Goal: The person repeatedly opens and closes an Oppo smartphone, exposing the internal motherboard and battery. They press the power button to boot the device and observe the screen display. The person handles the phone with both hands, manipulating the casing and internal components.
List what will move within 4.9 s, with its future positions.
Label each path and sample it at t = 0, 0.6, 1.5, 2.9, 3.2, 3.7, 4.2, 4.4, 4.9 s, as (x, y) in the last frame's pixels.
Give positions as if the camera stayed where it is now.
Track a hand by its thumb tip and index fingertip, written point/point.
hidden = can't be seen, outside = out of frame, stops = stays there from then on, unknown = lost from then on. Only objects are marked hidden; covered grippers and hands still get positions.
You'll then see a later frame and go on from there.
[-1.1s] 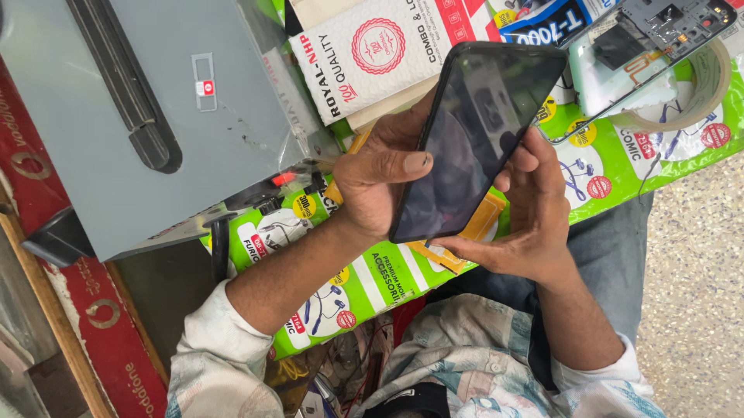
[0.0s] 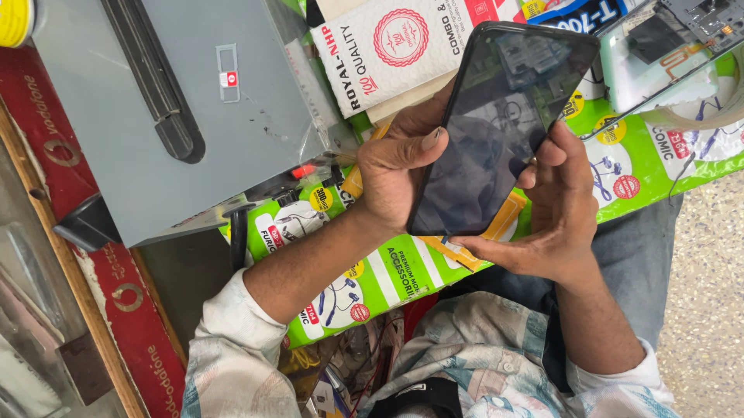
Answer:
black Oppo smartphone: (500, 130) (501, 133) (503, 137) (484, 88) (480, 91) (479, 96) (475, 98) (476, 97) (466, 137)
left hand: (434, 137)/(476, 92) (438, 142)/(484, 92) (440, 150)/(481, 104) (418, 90)/(438, 51) (404, 75)/(431, 68) (402, 67)/(442, 52) (402, 61)/(452, 57) (400, 67)/(438, 52) (450, 153)/(476, 31)
right hand: (465, 256)/(561, 133) (463, 255)/(561, 133) (460, 256)/(558, 139) (487, 203)/(509, 144) (490, 206)/(510, 141) (496, 210)/(510, 136) (496, 212)/(510, 136) (496, 210)/(506, 137) (498, 233)/(514, 193)

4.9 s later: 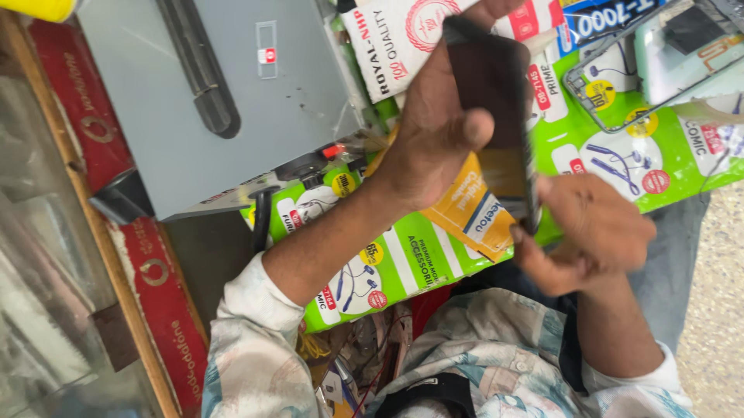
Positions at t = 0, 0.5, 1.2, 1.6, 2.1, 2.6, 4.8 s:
black Oppo smartphone: (498, 122) (484, 141) (511, 93) (474, 180) (469, 184) (470, 178) (483, 189)
left hand: (488, 131)/(514, 13) (471, 127)/(519, 38) (496, 83)/(504, 29) (426, 233)/(563, 52) (441, 237)/(510, 99) (458, 199)/(484, 116) (528, 176)/(502, 115)
right hand: (522, 223)/(542, 182) (518, 233)/(530, 192) (536, 194)/(562, 133) (508, 261)/(517, 244) (500, 266)/(504, 254) (491, 260)/(496, 243) unknown

